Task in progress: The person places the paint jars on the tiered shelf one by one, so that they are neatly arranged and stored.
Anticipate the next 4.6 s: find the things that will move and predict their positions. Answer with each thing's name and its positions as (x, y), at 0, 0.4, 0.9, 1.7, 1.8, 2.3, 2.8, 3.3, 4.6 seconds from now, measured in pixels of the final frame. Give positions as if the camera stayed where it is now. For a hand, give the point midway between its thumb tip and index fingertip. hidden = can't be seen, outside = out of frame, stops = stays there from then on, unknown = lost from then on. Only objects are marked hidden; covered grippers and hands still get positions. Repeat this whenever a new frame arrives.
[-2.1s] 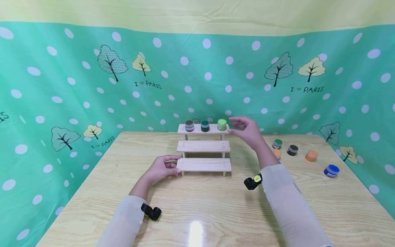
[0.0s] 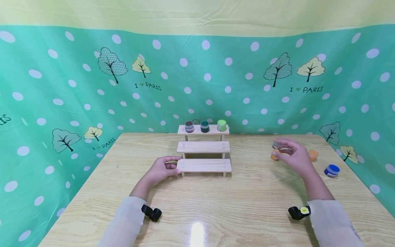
light orange paint jar: (275, 156) (275, 156) (275, 156) (276, 155) (276, 155) (273, 154) (267, 150) (259, 149) (231, 144)
right hand: (273, 147) (280, 150) (280, 154) (276, 154) (276, 154) (273, 153) (267, 150) (259, 149) (229, 145)

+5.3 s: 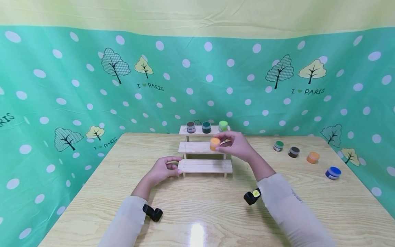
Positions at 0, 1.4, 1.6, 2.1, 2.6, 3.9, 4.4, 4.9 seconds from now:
light orange paint jar: (215, 144) (193, 144) stops
right hand: (212, 144) (189, 145) (188, 144) (188, 144) (194, 142) (214, 151) (228, 151) (241, 153)

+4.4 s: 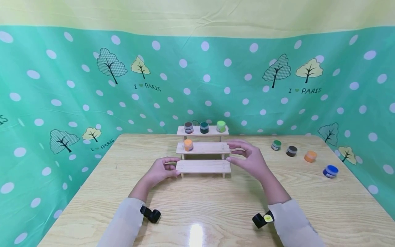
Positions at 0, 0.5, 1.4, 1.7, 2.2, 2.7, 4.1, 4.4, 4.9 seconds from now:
right hand: (226, 151) (239, 153) (267, 154) (273, 155) (285, 158) (304, 159) (329, 165) stops

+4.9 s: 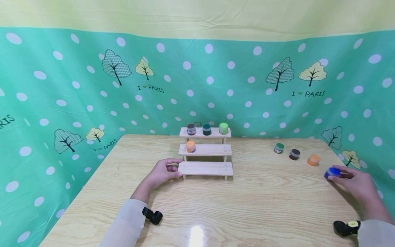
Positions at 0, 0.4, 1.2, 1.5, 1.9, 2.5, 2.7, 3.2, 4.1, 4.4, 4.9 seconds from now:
blue paint jar: (333, 173) (327, 170) (312, 165) (308, 163) (301, 163) (285, 165) (277, 166) (260, 164) (237, 154) (231, 149) (219, 146)
right hand: (334, 172) (327, 169) (312, 164) (308, 164) (302, 163) (283, 166) (275, 166) (258, 165) (233, 155) (227, 150) (214, 147)

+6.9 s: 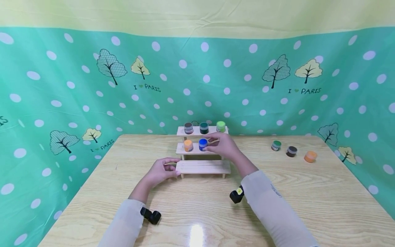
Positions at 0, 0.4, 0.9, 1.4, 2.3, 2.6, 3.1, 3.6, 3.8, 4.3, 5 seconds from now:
right hand: (202, 143) (209, 143) (218, 146) (228, 151) (251, 152) (260, 151) (273, 152) (291, 152) (299, 154) (309, 156) (314, 156)

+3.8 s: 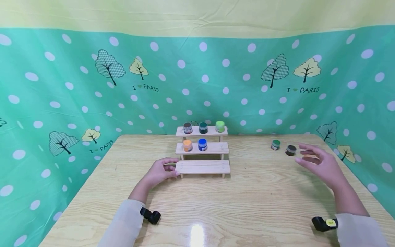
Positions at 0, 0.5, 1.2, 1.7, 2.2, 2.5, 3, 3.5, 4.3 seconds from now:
orange paint jar: (310, 155) (310, 155) (310, 155) (310, 155) (310, 155) (310, 155) (307, 154) (303, 151) (291, 149)
right hand: (298, 153) (308, 155) (313, 154) (312, 154) (309, 155) (310, 154) (308, 154) (304, 151) (293, 148)

